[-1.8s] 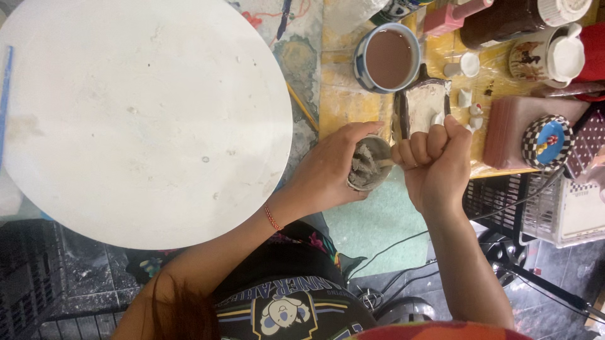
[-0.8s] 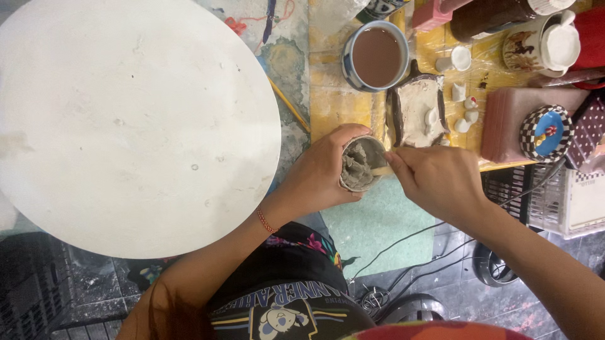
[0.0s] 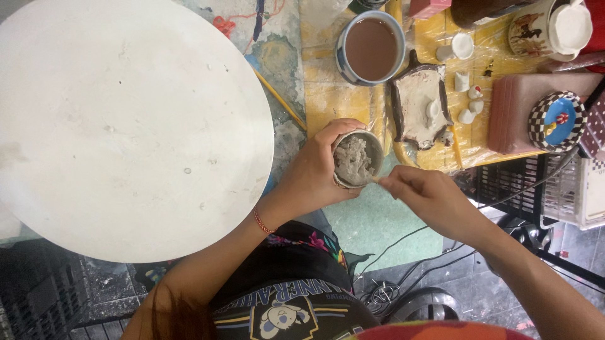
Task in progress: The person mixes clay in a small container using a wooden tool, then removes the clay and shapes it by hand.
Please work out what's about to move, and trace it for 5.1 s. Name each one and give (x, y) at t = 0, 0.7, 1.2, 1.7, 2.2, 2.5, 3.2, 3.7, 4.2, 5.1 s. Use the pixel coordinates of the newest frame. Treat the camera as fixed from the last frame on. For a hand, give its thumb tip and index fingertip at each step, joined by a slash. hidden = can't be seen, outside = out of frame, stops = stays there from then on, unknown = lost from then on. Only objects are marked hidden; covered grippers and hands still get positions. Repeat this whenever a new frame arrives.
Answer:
flat wooden tool: (376, 179) (395, 175) (382, 176) (376, 181) (388, 173) (372, 155) (386, 162) (368, 149) (371, 162) (375, 175)
left hand: (365, 189)/(359, 125) (365, 189)/(353, 123) (366, 187)/(353, 122) (368, 187)/(357, 122) (365, 185)/(358, 122) (368, 180)/(361, 121) (363, 187)/(361, 112) (367, 185)/(362, 109) (367, 188)/(364, 114) (367, 188)/(365, 126)
right hand: (384, 182)/(390, 192) (407, 182)/(416, 178) (384, 182)/(396, 181) (381, 192)/(392, 187) (400, 202)/(409, 197) (376, 174)/(388, 170) (500, 219)/(446, 222) (452, 164)/(413, 192) (484, 204)/(425, 217) (474, 252)/(418, 242)

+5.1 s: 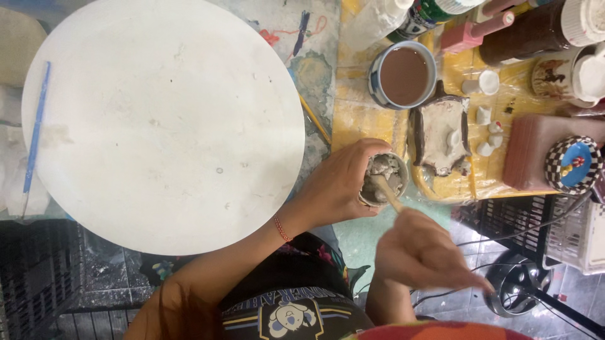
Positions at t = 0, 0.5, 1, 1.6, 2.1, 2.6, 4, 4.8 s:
flat wooden tool: (390, 195) (397, 174) (398, 184) (411, 196) (391, 186) (377, 180) (396, 172) (404, 160)
left hand: (381, 207)/(386, 149) (384, 206)/(380, 146) (383, 204)/(380, 145) (383, 205)/(379, 146) (382, 207)/(379, 145) (378, 205)/(384, 145) (379, 200)/(381, 136) (371, 208)/(385, 141)
right hand: (485, 280)/(428, 265) (478, 202)/(434, 221) (506, 250)/(445, 246) (519, 256)/(475, 254) (488, 204)/(439, 220) (469, 212)/(424, 223) (404, 197)/(408, 199) (406, 173)/(411, 159)

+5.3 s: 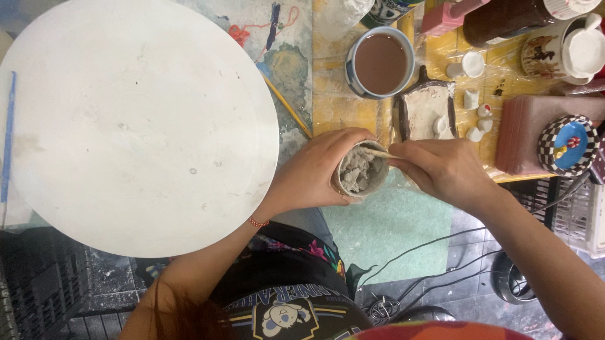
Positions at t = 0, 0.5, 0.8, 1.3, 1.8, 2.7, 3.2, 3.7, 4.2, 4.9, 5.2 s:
small cup of gray clay: (361, 168) (358, 168) (357, 167) (361, 167) (360, 165) (361, 166) (361, 169) (361, 167) (361, 187) (319, 188) (329, 197)
flat wooden tool: (382, 154) (387, 169) (371, 176) (390, 178) (369, 168) (380, 178) (368, 176) (370, 161) (386, 209) (337, 207) (345, 218)
thin yellow paintbrush: (287, 107) (287, 107) (287, 107) (287, 107) (287, 107) (287, 107) (287, 107) (287, 107) (287, 107) (291, 115) (319, 137)
left hand: (360, 202)/(372, 136) (354, 204)/(364, 136) (359, 198)/(364, 134) (368, 199)/(359, 132) (363, 196)/(361, 131) (363, 198)/(362, 132) (364, 197)/(361, 134) (365, 196)/(360, 131) (373, 229)/(357, 156) (333, 221)/(312, 158) (341, 233)/(328, 169)
right hand: (392, 165)/(396, 151) (404, 177)/(407, 175) (395, 189)/(388, 184) (395, 191)/(399, 182) (468, 175)/(426, 210) (486, 212)/(434, 230) (436, 226)/(409, 231) (428, 198)/(397, 205) (456, 246)/(422, 207) (322, 137)/(331, 127) (356, 148)/(360, 139)

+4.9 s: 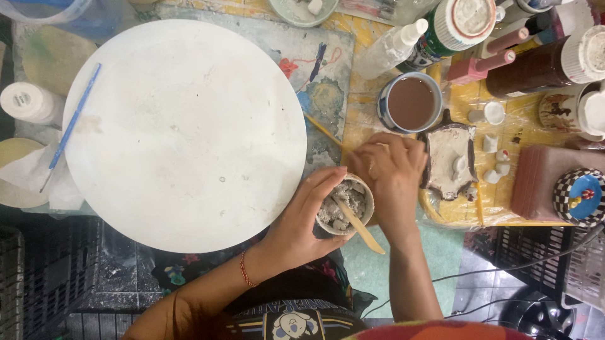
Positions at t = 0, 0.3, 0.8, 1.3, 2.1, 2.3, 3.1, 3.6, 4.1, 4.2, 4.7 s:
small cup of gray clay: (344, 204) (351, 215) (350, 218) (363, 228) (355, 227) (351, 223) (356, 222) (355, 221) (353, 219) (358, 225) (358, 226)
flat wooden tool: (358, 224) (364, 236) (364, 242) (380, 260) (368, 260) (365, 255) (375, 259) (374, 258) (373, 257) (378, 267) (380, 264)
thin yellow paintbrush: (329, 135) (350, 158) (351, 164) (328, 164) (324, 153) (343, 140) (321, 133) (321, 127) (339, 131) (315, 136) (328, 146)
left hand: (352, 237)/(342, 175) (356, 251)/(354, 187) (353, 253)/(353, 192) (365, 267)/(367, 199) (361, 267)/(351, 198) (360, 260)/(349, 194) (365, 261)/(351, 192) (366, 258)/(350, 192) (366, 259)/(352, 193) (366, 266)/(356, 200) (367, 266)/(359, 199)
right hand: (350, 159)/(359, 150) (379, 172)/(384, 165) (366, 174)/(371, 166) (346, 193)/(346, 176) (337, 180)/(343, 171) (350, 173)/(355, 163) (331, 162)/(335, 158) (331, 157)/(335, 154) (344, 164)/(348, 158) (329, 167)/(333, 161) (338, 182)/(342, 172)

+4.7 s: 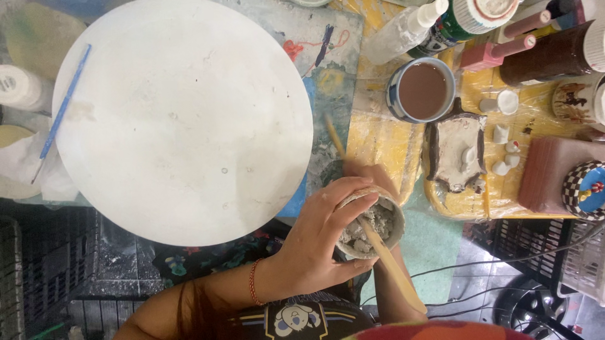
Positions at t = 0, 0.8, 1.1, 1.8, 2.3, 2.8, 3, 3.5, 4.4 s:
small cup of gray clay: (369, 224) (366, 223) (364, 221) (365, 218) (365, 218) (363, 216) (362, 218) (361, 215) (349, 198)
flat wooden tool: (391, 264) (387, 261) (385, 258) (385, 255) (383, 254) (381, 253) (381, 254) (380, 250) (363, 219)
thin yellow paintbrush: (336, 138) (339, 116) (369, 115) (333, 114) (345, 108) (360, 98) (332, 109) (367, 115) (386, 152)
left hand: (377, 264)/(372, 196) (372, 264)/(369, 197) (370, 261)/(366, 195) (373, 258)/(366, 191) (373, 258)/(367, 193) (372, 256)/(365, 191) (371, 256)/(366, 190) (369, 252)/(364, 190) (357, 231)/(351, 173)
right hand: (344, 175)/(350, 165) (363, 147)/(363, 133) (373, 148)/(379, 142) (347, 149)/(349, 143) (351, 143)/(356, 140) (359, 129)/(363, 129) (345, 141)/(348, 138) (366, 145)/(372, 142) (370, 156)/(376, 134)

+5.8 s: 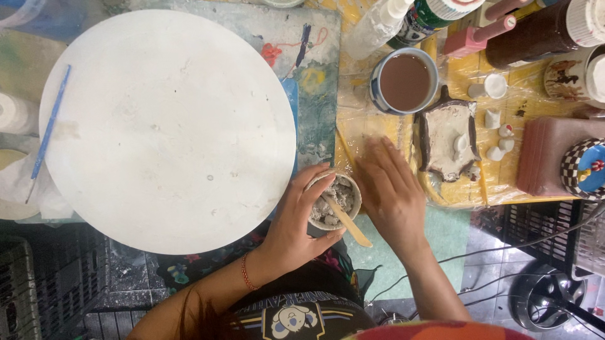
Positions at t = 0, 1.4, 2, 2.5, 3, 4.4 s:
small cup of gray clay: (333, 200) (364, 197) stops
flat wooden tool: (346, 219) (412, 227) (389, 226) (408, 219) (405, 181) (415, 201)
left hand: (343, 231)/(332, 177) (369, 229)/(363, 164) stops
right hand: (360, 178)/(367, 161) (418, 236)/(431, 227) (391, 236)/(400, 227) (408, 218)/(412, 213) (422, 181)/(413, 178) (414, 199)/(410, 198)

